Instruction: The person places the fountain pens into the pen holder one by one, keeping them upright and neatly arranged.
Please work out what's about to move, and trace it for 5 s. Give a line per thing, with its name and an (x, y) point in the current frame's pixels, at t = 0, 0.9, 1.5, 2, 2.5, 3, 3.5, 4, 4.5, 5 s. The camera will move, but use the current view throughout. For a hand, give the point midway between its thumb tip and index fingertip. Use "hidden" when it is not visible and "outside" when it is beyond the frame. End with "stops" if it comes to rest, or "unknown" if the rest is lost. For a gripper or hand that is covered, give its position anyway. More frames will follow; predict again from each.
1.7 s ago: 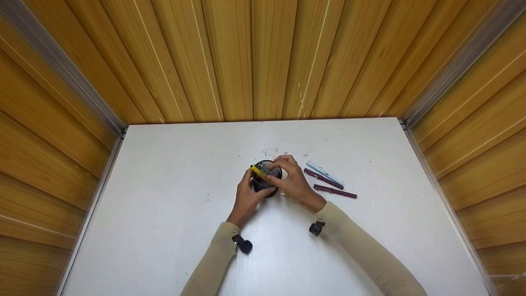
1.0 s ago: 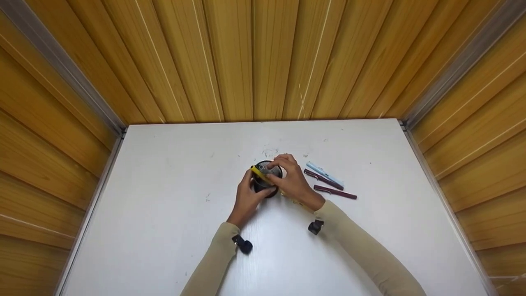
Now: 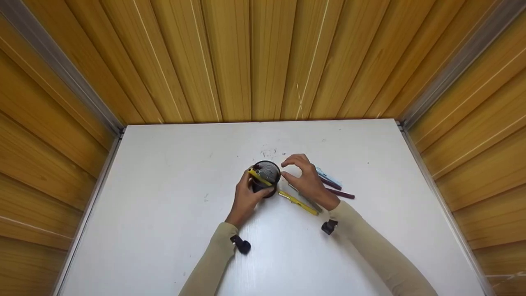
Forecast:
light blue fountain pen: (327, 175) (327, 175) (327, 175) (327, 175) (327, 175) (322, 169) (323, 169) (323, 168) (322, 167) (316, 168)
right hand: (286, 172) (308, 173) (318, 170) (320, 171) (321, 172) (322, 172) (322, 172) (321, 171) (318, 170) (313, 171)

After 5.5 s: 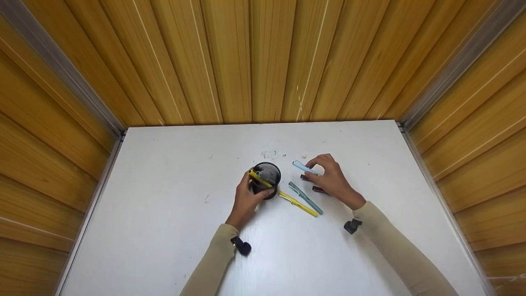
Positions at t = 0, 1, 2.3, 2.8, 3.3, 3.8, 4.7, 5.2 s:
light blue fountain pen: (310, 170) (297, 170) (279, 172) (274, 168) (270, 163) (265, 163) (265, 169) (265, 172)
right hand: (309, 174) (298, 174) (279, 175) (275, 171) (272, 167) (267, 166) (268, 172) (270, 179)

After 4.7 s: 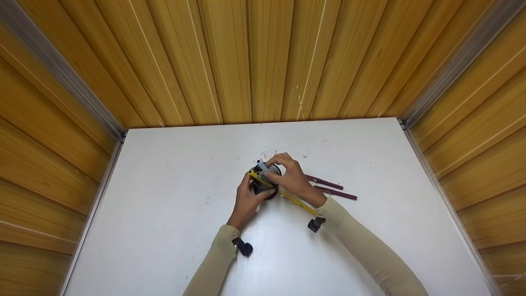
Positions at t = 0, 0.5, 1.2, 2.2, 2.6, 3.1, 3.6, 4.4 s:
light blue fountain pen: (265, 169) (265, 172) (264, 176) (259, 180) stops
right hand: (268, 172) (271, 179) (269, 182) (281, 179) (285, 180) (291, 180) (301, 179) (311, 182)

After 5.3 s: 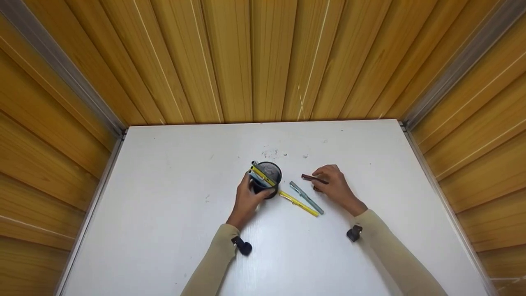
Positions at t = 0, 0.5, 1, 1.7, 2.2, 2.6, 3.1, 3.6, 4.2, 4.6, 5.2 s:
maroon fountain pen: (320, 180) (320, 180) (321, 180) (319, 180) (320, 180) (321, 181) (322, 179) (321, 178) (319, 177) (316, 175) (307, 175)
right hand: (317, 182) (319, 181) (319, 183) (320, 183) (321, 183) (321, 183) (321, 181) (318, 179) (316, 177) (313, 175) (304, 174)

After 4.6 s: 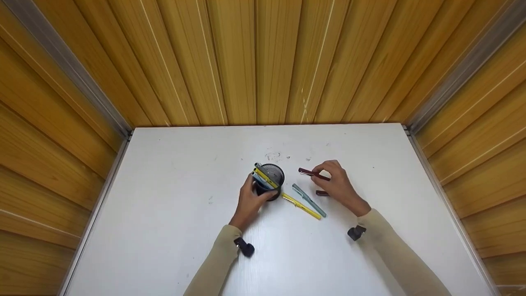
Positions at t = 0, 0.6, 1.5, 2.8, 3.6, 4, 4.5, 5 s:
maroon fountain pen: (318, 175) (310, 174) (295, 170) (279, 165) (273, 163) (271, 164) (272, 169) (271, 170)
right hand: (316, 178) (307, 177) (292, 172) (280, 167) (273, 166) (273, 167) (275, 172) (275, 176)

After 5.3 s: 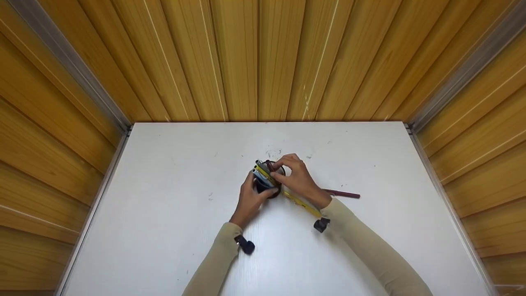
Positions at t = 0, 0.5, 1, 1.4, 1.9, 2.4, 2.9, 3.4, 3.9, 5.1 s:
right hand: (275, 174) (280, 174) (288, 174) (297, 176) (305, 176) (313, 179) (319, 184) (324, 188) (329, 190) (334, 195)

